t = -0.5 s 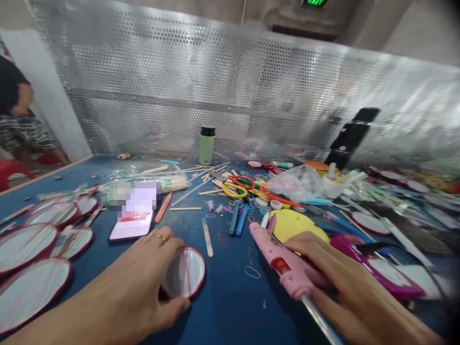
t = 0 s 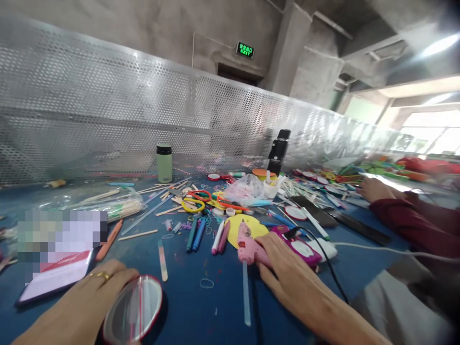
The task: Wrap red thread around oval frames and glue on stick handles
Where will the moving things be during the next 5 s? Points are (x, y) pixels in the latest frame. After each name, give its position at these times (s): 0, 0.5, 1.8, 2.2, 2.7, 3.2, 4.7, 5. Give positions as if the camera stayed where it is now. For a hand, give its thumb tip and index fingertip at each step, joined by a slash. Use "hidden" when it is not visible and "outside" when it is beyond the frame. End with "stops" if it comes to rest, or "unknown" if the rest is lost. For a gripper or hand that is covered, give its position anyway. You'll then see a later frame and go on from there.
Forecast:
pink hot glue gun: (249, 248) (245, 239) (250, 242) stops
right hand: (263, 260)/(250, 249) (257, 253)/(245, 243) (170, 312)/(172, 287) (169, 316)/(173, 291) (170, 316)/(173, 286) (169, 320)/(174, 289) (169, 317)/(175, 287) (169, 316)/(176, 288)

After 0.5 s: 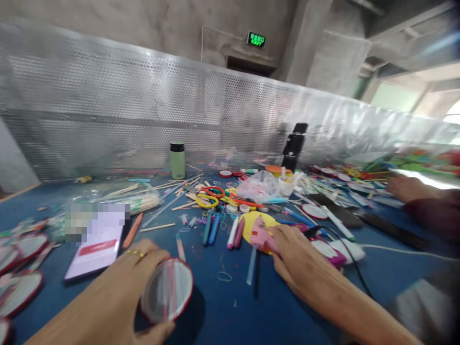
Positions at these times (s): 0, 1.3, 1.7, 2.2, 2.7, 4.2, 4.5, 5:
right hand: (275, 251)/(262, 241) (198, 300)/(195, 278) (197, 304)/(196, 281) (198, 304)/(196, 277) (197, 308)/(197, 280) (197, 305)/(198, 278) (197, 304)/(199, 279) (198, 302)/(194, 277)

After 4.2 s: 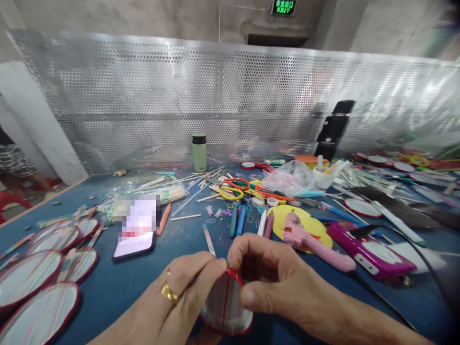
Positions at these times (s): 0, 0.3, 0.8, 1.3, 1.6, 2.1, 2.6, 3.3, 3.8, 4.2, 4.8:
red-rimmed striped oval frame: (226, 302) (227, 302) (227, 302) (216, 280) (222, 277) (214, 294) stops
left hand: (205, 300)/(227, 264) (205, 299)/(226, 263) (201, 298)/(224, 263) (200, 291)/(214, 244) (210, 296)/(212, 237) (204, 269)/(209, 264) (206, 269)/(208, 266) (206, 270)/(206, 266) (205, 268)/(207, 261) (206, 269)/(204, 264) (206, 270)/(203, 266)
right hand: (241, 305)/(235, 274) (240, 304)/(236, 275) (241, 302)/(231, 272) (228, 277)/(241, 297) (227, 263)/(238, 281) (219, 276)/(236, 293) (221, 274)/(235, 294) (220, 275)/(235, 294) (222, 273)/(236, 294) stops

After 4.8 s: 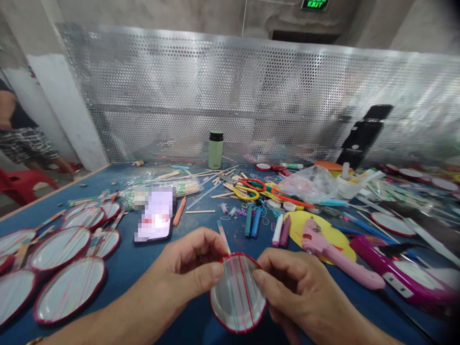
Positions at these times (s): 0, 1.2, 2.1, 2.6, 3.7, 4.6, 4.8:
left hand: (233, 266)/(227, 261) (233, 263)/(227, 260) (233, 268)/(231, 269) (235, 270)/(229, 272) (233, 265)/(228, 261) stops

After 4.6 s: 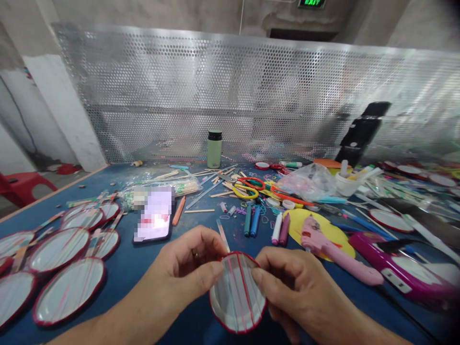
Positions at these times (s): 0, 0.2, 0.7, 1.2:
red-rimmed striped oval frame: (238, 292) (238, 293) (237, 292) (231, 284)
left hand: (231, 260)/(226, 261) (230, 262)/(225, 262) (230, 260)/(227, 257) (228, 279)/(214, 299)
right hand: (242, 271)/(254, 295) (243, 274)/(255, 296) (242, 275)/(255, 295) (258, 268)/(256, 277)

